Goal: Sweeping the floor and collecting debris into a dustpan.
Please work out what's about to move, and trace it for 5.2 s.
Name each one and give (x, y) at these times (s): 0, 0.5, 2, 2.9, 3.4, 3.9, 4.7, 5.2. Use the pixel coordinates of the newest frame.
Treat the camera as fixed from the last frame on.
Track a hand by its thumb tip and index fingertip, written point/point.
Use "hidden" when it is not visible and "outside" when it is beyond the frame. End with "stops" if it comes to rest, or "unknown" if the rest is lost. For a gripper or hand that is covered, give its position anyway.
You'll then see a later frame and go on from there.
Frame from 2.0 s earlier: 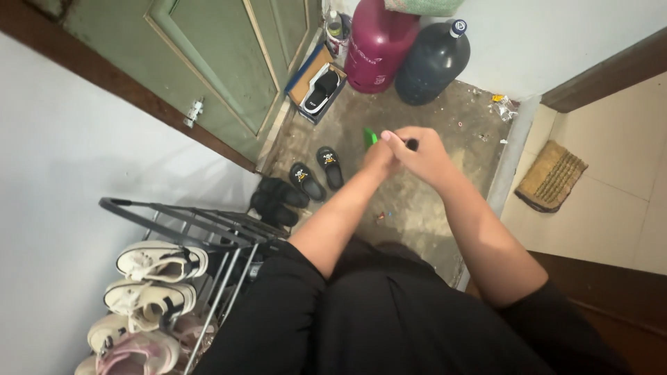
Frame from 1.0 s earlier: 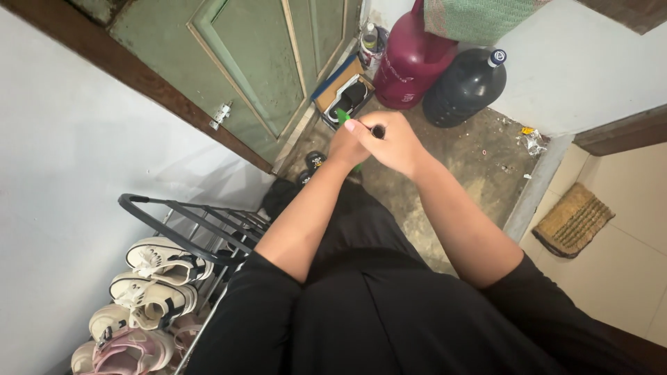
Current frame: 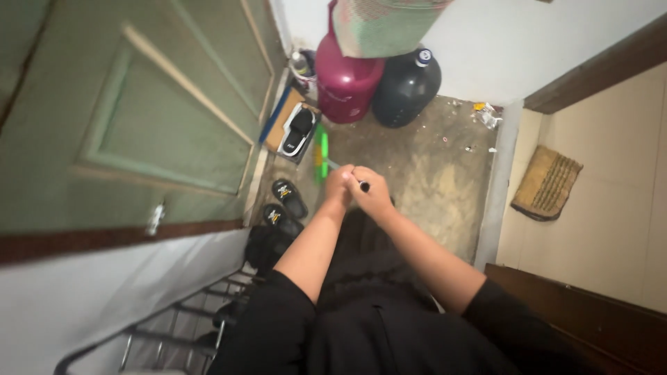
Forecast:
green broom with pale blue handle: (323, 155) (423, 101) (562, 26) (567, 34) (591, 7) (605, 17) (615, 40) (591, 43)
pile of wrappers and debris: (486, 114) (486, 114) (486, 114) (573, 20) (459, 321) stops
left hand: (358, 174)/(357, 177) (430, 140)/(427, 141) (549, 100)/(546, 102) (538, 89)/(529, 92) (557, 80)/(544, 81) (565, 81)/(552, 83) (573, 102)/(560, 105) (558, 97)/(542, 100)
right hand: (346, 177)/(351, 182) (430, 106)/(430, 116) (595, 45)/(583, 57) (581, 33)/(570, 47) (625, 18)/(606, 27) (637, 13)/(617, 23) (647, 38)/(626, 47) (605, 47)/(591, 56)

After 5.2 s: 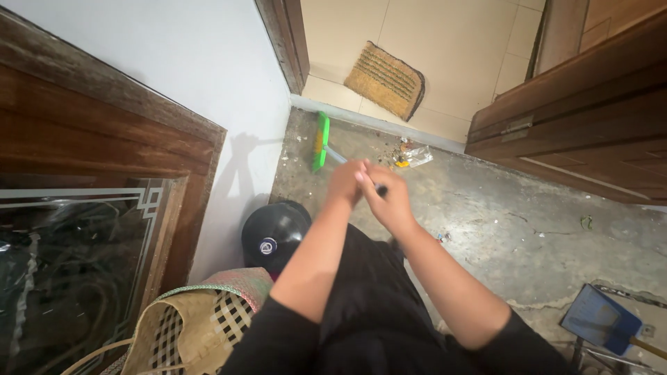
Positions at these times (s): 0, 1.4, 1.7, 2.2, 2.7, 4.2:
green broom with pale blue handle: (322, 144) (384, 197) (480, 237) (425, 242) (461, 265) (582, 289)
left hand: (369, 167)/(364, 173) (425, 240)/(421, 236) (489, 284)/(485, 282) (482, 283)/(479, 277) (485, 293)/(488, 288) (567, 329)/(568, 327)
right hand: (360, 172)/(363, 181) (451, 241)/(444, 248) (509, 294)/(507, 298) (518, 305)/(506, 299) (506, 311)/(505, 312) (609, 355)/(607, 365)

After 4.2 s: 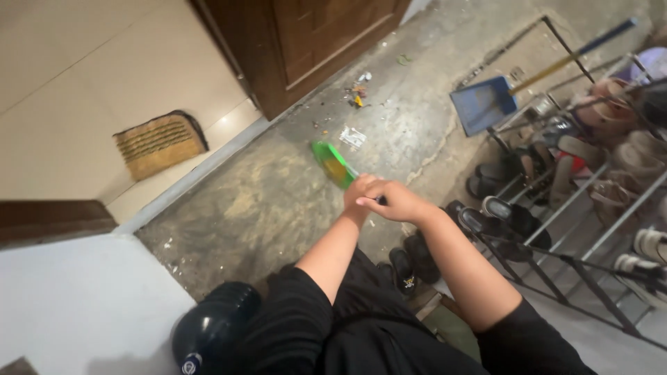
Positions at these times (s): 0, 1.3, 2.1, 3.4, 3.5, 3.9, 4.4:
green broom with pale blue handle: (336, 166) (267, 103) (361, 147) (443, 193) (454, 199) (429, 107) (521, 140)
left hand: (379, 187)/(382, 183) (321, 127)/(320, 127) (388, 214)/(389, 213) (400, 241)/(394, 234) (399, 229)/(392, 217) (414, 167)/(416, 170) (476, 181)/(464, 174)
right hand: (359, 204)/(372, 207) (301, 90)/(306, 104) (378, 189)/(372, 199) (402, 200)/(397, 207) (400, 177)/(395, 185) (428, 138)/(421, 144) (479, 132)/(477, 137)

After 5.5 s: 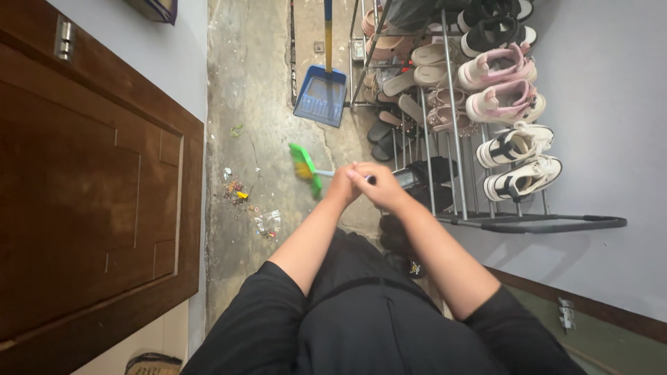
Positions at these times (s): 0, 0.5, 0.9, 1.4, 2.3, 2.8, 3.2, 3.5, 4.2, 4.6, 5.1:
green broom with pale blue handle: (307, 171) (274, 52) outside (187, 0) (168, 60) (196, 112) (210, 51) (253, 12) outside outside outside
blue long-handled dustpan: (322, 96) (322, 96) (322, 96) (322, 96) (322, 96) (322, 96) (322, 96) (322, 96) (335, 104) (331, 102) (292, 81)
pile of wrappers and debris: (245, 200) (245, 200) (245, 200) (245, 200) (245, 200) (194, 137) (241, 195) stops
left hand: (365, 173)/(363, 174) (341, 74)/(330, 84) outside (242, 15)/(242, 28) (222, 63)/(222, 66) (240, 100)/(243, 101) (266, 42)/(264, 40) (296, 37)/(296, 22) (329, 2)/(332, 0) (313, 11)/(314, 13) (244, 58)/(233, 56)
right hand: (350, 176)/(356, 180) (320, 85)/(330, 90) outside (216, 4)/(229, 5) (179, 40)/(191, 38) (215, 86)/(227, 80) (241, 29)/(258, 25) outside/(309, 10) outside outside outside

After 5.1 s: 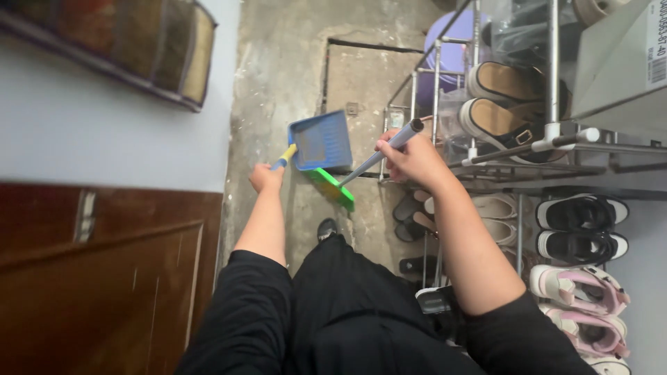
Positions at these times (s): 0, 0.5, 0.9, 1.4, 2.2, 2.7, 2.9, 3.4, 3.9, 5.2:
green broom with pale blue handle: (349, 179) (322, 232) (299, 222) (240, 293) outside (290, 350) (295, 349) outside outside outside
blue long-handled dustpan: (320, 142) (270, 213) (279, 258) (289, 296) (261, 357) (278, 352) (281, 344) (278, 345) (278, 343) (283, 348)
pile of wrappers and debris: (256, 268) (256, 268) (256, 268) (256, 268) (273, 347) (264, 373) (264, 373) outside outside outside
left hand: (281, 169)/(268, 166) (271, 260)/(267, 258) (274, 326)/(272, 322) outside outside outside outside outside outside outside
right hand: (378, 145)/(379, 150) (342, 238)/(345, 235) (321, 252)/(322, 249) (294, 321)/(291, 313) outside outside outside outside outside outside

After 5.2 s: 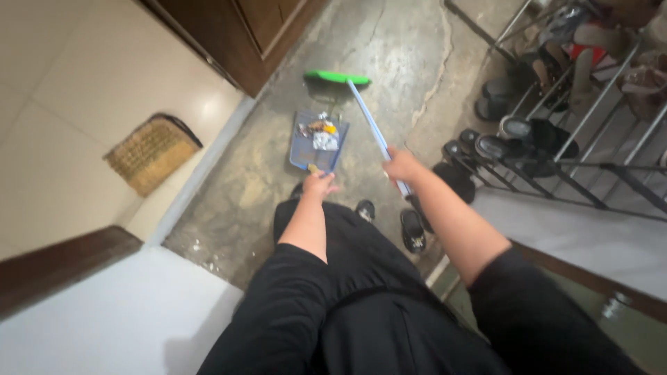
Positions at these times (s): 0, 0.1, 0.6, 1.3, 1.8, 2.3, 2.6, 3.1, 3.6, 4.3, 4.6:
green broom with pale blue handle: (356, 96) (361, 98) (367, 117) (368, 151) (391, 135) (320, 182) (333, 143) (295, 196) (277, 161) (281, 192) (328, 180)
blue long-handled dustpan: (318, 145) (317, 145) (316, 172) (317, 174) (305, 185) (293, 186) (286, 190) (277, 192) (266, 213) (282, 255) (306, 251)
pile of wrappers and debris: (321, 133) (321, 134) (318, 163) (321, 165) (311, 178) (301, 179) (290, 182) (281, 187) (266, 209) (278, 254) (304, 249)
left hand: (334, 174)/(326, 171) (331, 174)/(325, 172) (322, 193)/(319, 189) (321, 198)/(316, 200) (294, 205)/(289, 202) (279, 201)/(276, 201) (270, 207)/(269, 208) (270, 210)/(263, 208) (245, 248)/(244, 245) (291, 283)/(287, 282) (303, 275)/(301, 274)
right hand: (385, 164)/(385, 151) (382, 157)/(382, 148) (392, 170)/(391, 168) (444, 210)/(434, 187) (414, 205)/(418, 187) (379, 256)/(373, 235) (380, 227)/(381, 205) (364, 277)/(364, 252) (355, 226)/(351, 199) (358, 194)/(342, 182) (422, 181)/(404, 167)

